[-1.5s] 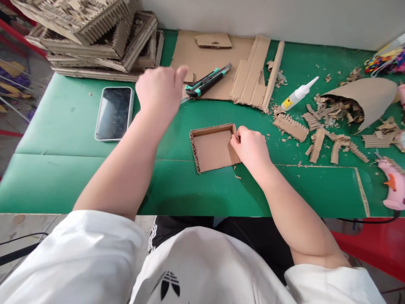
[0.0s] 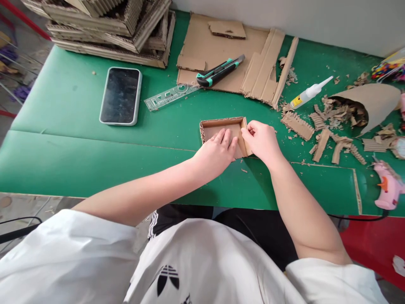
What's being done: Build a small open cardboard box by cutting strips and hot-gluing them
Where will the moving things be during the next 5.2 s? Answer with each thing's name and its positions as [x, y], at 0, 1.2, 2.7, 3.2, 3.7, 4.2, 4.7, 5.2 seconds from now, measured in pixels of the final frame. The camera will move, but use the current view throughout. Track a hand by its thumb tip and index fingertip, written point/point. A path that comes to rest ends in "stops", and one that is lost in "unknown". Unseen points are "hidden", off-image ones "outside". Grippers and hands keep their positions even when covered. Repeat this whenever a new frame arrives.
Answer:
small open cardboard box: [225, 138] [245, 128] [286, 144] [282, 147] [279, 150] [275, 153] [277, 152] [279, 152]
left hand: [234, 158]/[235, 138] [243, 119]/[241, 92] [286, 163]/[296, 147] unknown
right hand: [243, 130]/[250, 136] [272, 111]/[272, 123] [299, 178]/[309, 172] unknown

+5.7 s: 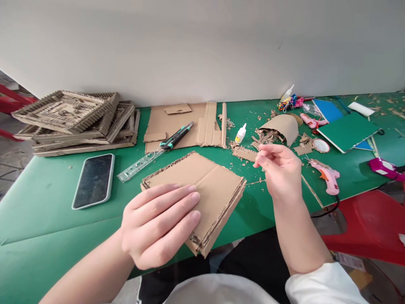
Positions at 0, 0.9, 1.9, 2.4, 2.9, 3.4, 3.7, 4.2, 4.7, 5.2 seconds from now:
small open cardboard box: [195, 196] hidden [195, 197] [195, 197] [195, 197] [196, 198] [196, 197] [197, 185] [198, 176] [211, 182]
right hand: [255, 156]/[260, 148] [254, 155]/[261, 150] [257, 153]/[263, 145] [255, 155]/[261, 146] [253, 155]/[260, 145] [251, 157]/[255, 150] [251, 155]/[253, 149] [254, 151]/[248, 150] [232, 175]/[222, 168] [244, 177]/[237, 171]

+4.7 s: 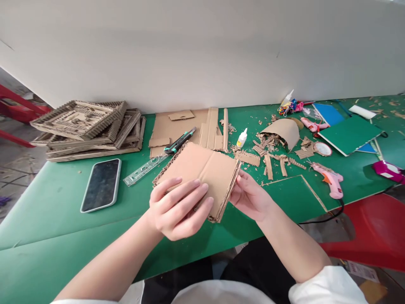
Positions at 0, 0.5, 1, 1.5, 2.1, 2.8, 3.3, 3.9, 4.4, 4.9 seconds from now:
small open cardboard box: [201, 179] [213, 184] [213, 201] [212, 200] [211, 205] stops
right hand: [233, 178]/[224, 171] [245, 180]/[238, 175] [227, 179]/[219, 178] [224, 171]/[215, 180] [220, 172]/[219, 186] [219, 174]/[221, 188] [217, 175]/[221, 189] [217, 176]/[217, 190] stops

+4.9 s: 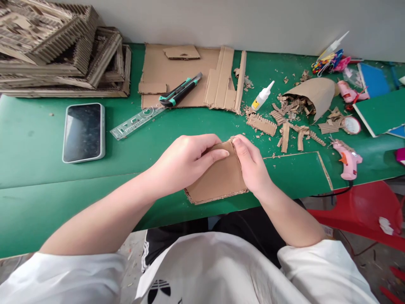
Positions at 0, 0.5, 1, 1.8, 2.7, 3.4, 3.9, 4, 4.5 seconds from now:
small open cardboard box: [218, 174] [216, 171] [222, 173] [222, 175] [225, 189] [203, 143] stops
left hand: [225, 151]/[209, 163] [224, 151]/[211, 162] [227, 161]/[217, 167] [228, 162]/[218, 168] [233, 167]/[219, 178] [219, 156]/[223, 152] [171, 128]/[176, 123] [175, 130]/[179, 124] [180, 133]/[183, 129]
right hand: [234, 137]/[229, 154] [247, 135]/[225, 149] [246, 134]/[230, 155] [245, 138]/[230, 158] [242, 158]/[233, 145] [228, 132]/[229, 128] [220, 138]/[220, 128] stops

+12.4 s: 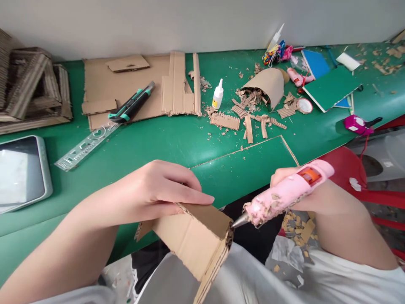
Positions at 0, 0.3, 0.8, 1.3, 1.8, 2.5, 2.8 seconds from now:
small open cardboard box: [190, 235] [190, 225] [185, 165] [180, 167] stops
pink hot glue gun with orange trigger: hidden [287, 168] [299, 140] [273, 142] stops
left hand: [191, 205]/[222, 206] [194, 192]/[217, 188] [178, 147]/[180, 145] [169, 151]/[168, 150] [174, 145]/[175, 147] stops

